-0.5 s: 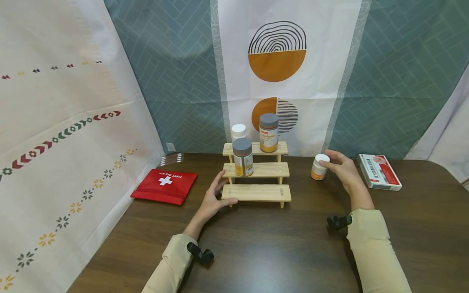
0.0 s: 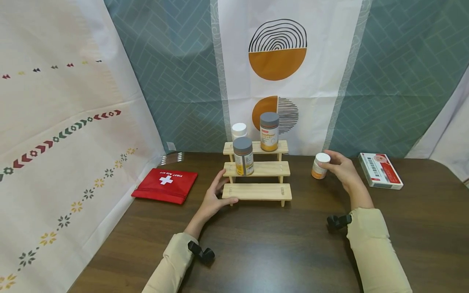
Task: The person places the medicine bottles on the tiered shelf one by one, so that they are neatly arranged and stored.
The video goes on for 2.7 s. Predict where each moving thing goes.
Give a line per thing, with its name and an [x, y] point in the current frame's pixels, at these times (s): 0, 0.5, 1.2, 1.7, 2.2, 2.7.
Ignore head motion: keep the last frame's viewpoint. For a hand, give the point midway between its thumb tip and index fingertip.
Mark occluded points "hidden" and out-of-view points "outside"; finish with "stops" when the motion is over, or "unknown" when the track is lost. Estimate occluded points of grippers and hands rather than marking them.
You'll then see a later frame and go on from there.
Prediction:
small white medicine bottle with orange label: [320, 166] [321, 166] [321, 156] [306, 150] [276, 157] [269, 160]
right hand: [320, 156] [320, 156] [321, 146] [307, 139] [278, 148] [269, 152]

